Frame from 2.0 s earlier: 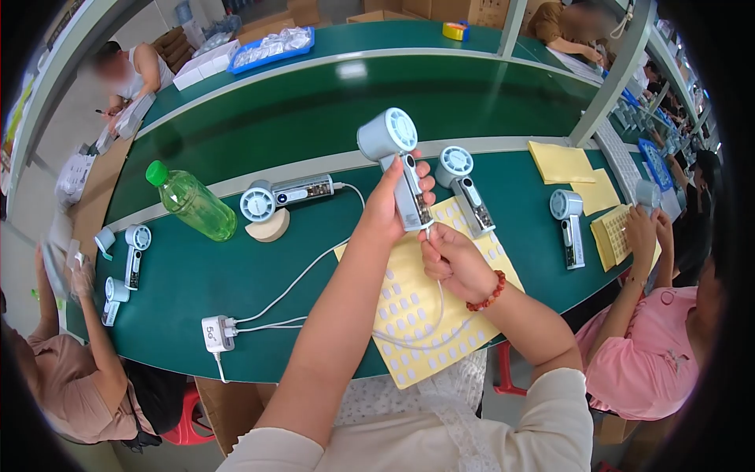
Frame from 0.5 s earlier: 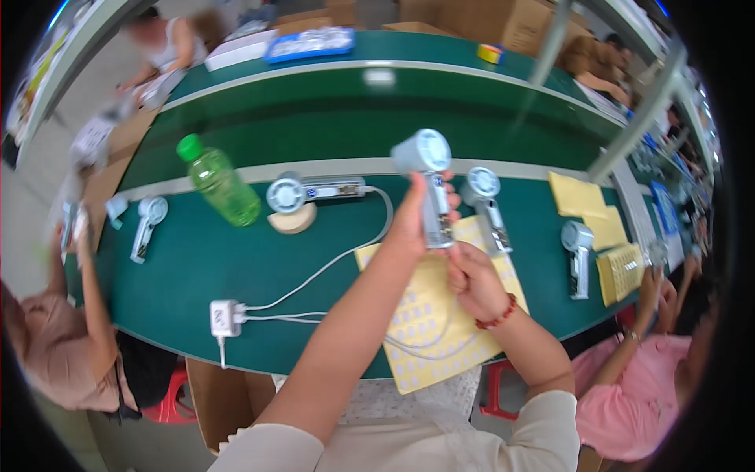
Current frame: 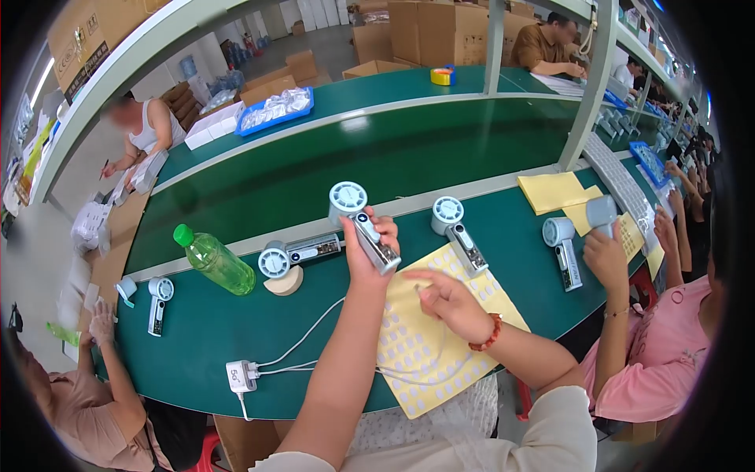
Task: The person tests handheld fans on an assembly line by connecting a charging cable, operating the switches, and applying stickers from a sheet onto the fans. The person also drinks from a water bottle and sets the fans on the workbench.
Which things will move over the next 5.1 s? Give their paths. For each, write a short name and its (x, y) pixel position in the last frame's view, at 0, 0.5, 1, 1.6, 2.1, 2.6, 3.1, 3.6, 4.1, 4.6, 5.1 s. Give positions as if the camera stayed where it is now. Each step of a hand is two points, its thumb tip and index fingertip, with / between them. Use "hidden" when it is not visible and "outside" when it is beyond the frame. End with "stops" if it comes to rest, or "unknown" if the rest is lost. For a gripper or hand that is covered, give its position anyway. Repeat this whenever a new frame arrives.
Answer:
light blue handheld fan: (362, 224) (435, 258) (437, 271) (436, 267) (437, 269) (438, 266) (396, 224) (347, 146) (348, 166) stops
light blue handheld fan: (458, 234) (458, 234) (458, 234) (458, 234) (458, 234) (458, 234) (458, 234) (458, 234) (458, 234) (436, 216) (391, 218)
left hand: (342, 220)/(371, 211) (422, 239)/(443, 254) (428, 255)/(443, 269) (427, 251)/(443, 268) (429, 258)/(444, 268) (429, 252)/(445, 262) (382, 214)/(417, 209) (364, 213)/(391, 213) (367, 214)/(398, 201) (369, 214)/(391, 213) (384, 210)/(401, 204)
right hand: (423, 292)/(412, 273) (448, 261)/(470, 215) (450, 265)/(455, 222) (464, 243)/(458, 224) (466, 244)/(456, 223) (469, 238)/(458, 217) (412, 270)/(422, 242) (361, 175)/(376, 168) (404, 181)/(432, 156) (442, 259)/(461, 250) (433, 277)/(442, 255)

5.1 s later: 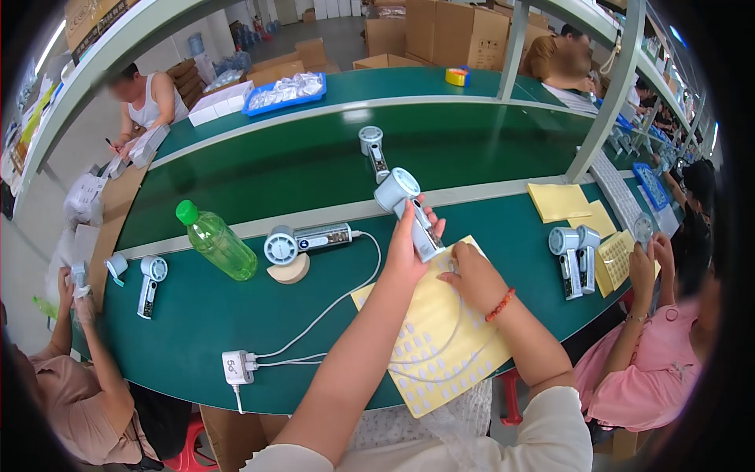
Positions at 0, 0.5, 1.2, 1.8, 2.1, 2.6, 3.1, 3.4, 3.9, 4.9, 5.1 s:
light blue handheld fan: (409, 212) (410, 213) (416, 213) (404, 212) (384, 207) (453, 249) (450, 251) (445, 243) (414, 173) (374, 145) (374, 145)
white charging cable: (415, 361) (420, 364) (421, 363) (418, 362) (415, 356) (419, 357) (419, 357) (419, 357) (419, 357) (423, 340) (413, 350)
left hand: (403, 203)/(419, 199) (406, 203)/(421, 199) (416, 216)/(435, 203) (409, 208)/(426, 201) (386, 199)/(415, 197) (455, 231)/(478, 256) (455, 235)/(476, 260) (448, 229)/(471, 243) (405, 200)/(434, 199) (510, 260)/(501, 245) (560, 284)/(543, 279)
right hand: (446, 275)/(456, 254) (438, 264)/(434, 275) (439, 271)/(433, 281) (441, 270)/(429, 276) (443, 268)/(438, 256) (484, 236)/(491, 198) (486, 243)/(484, 202) (491, 230)/(498, 196) (422, 201)/(434, 194) (581, 262)/(599, 257) (583, 260)/(596, 257)

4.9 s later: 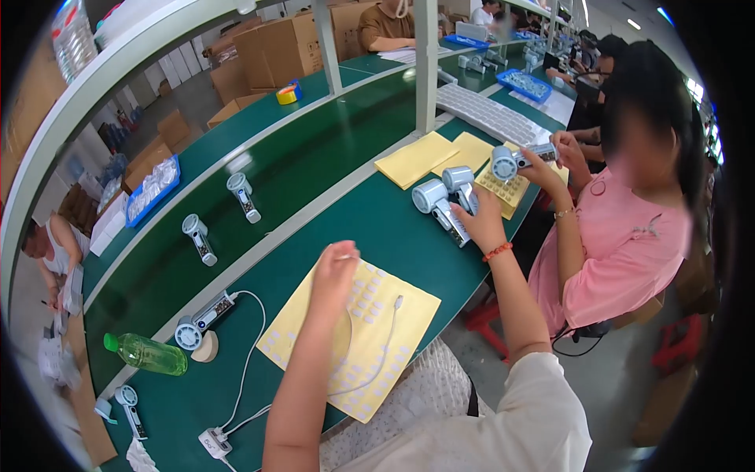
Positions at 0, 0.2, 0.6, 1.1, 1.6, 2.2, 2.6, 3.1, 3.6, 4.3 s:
light blue handheld fan: (441, 210) (441, 210) (445, 208) (389, 242) (257, 320) (257, 338) (273, 373) (251, 330) (247, 338) (257, 335)
light blue handheld fan: (464, 189) (465, 188) (466, 184) (466, 201) (283, 296) (293, 311) (300, 348) (288, 301) (291, 303) (321, 219)
white charging cable: (346, 352) (327, 376) stops
left hand: (357, 254)/(349, 243) (431, 244)/(419, 245) (461, 218)/(457, 233) (411, 267)/(405, 243) (267, 329)/(267, 316) (269, 349)/(247, 319) (275, 376)/(272, 380) (257, 343)/(239, 334) (240, 346)/(255, 322) (240, 335)/(263, 323)
right hand: (455, 206)/(475, 189) (459, 202)/(474, 190) (467, 199)/(476, 194) (476, 213)/(450, 202) (287, 297)/(283, 296) (297, 329)/(274, 301) (318, 357)/(316, 378) (295, 322)/(291, 297) (298, 301)/(273, 308) (324, 243)/(333, 220)

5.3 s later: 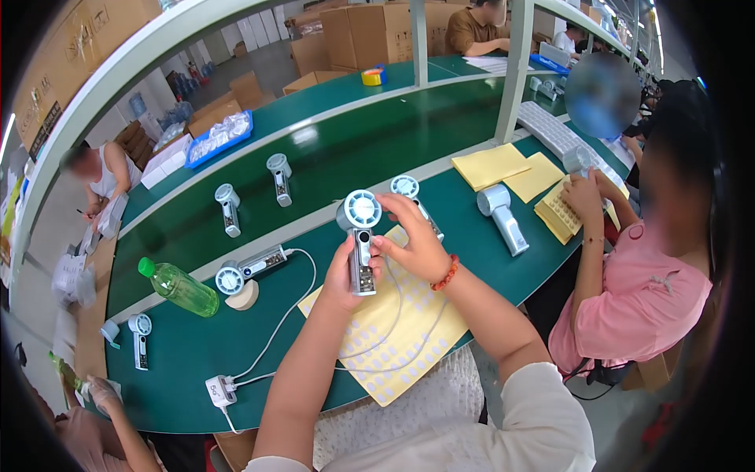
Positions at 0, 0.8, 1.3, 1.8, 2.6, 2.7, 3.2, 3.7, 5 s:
light blue handheld fan: (361, 238) (354, 243) (358, 245) (349, 239) (346, 254) (347, 253) (337, 235) (330, 238) (348, 242)
white charging cable: (366, 350) (366, 350) (366, 350) (366, 350) (366, 350) (366, 350) (358, 349) (352, 372) (359, 379)
left hand: (348, 234)/(370, 235) (345, 242)/(366, 239) (355, 250)/(372, 242) (348, 241)/(358, 235) (338, 261)/(365, 249) (338, 259)/(365, 248) (339, 231)/(346, 231) (329, 231)/(339, 232) (351, 253)/(363, 235)
right hand: (379, 239)/(380, 199) (378, 240)/(363, 219) (381, 239)/(370, 221) (387, 238)/(394, 225) (354, 240)/(346, 198) (353, 236)/(349, 193) (387, 262)/(393, 248) (361, 284)/(349, 292) (364, 303)/(352, 308)

